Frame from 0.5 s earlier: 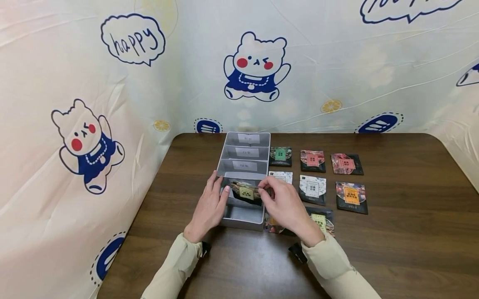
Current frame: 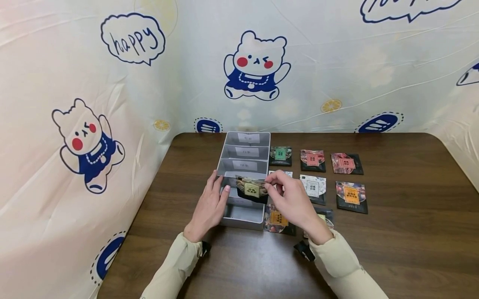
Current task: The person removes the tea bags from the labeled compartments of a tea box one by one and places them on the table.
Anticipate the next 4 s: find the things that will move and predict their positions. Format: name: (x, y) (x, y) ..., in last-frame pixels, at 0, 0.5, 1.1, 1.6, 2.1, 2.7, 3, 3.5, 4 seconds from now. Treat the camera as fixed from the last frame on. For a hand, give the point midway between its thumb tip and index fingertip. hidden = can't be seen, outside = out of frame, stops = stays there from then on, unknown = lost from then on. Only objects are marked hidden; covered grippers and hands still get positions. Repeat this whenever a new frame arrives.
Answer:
black tea bag with pale yellow-green label: (251, 190) (266, 187) (289, 188) (314, 194) (336, 207) (359, 225) (365, 232) (366, 239) (362, 233)
right hand: (259, 185) (275, 179) (296, 179) (320, 185) (343, 195) (365, 210) (372, 220) (371, 224) (369, 221)

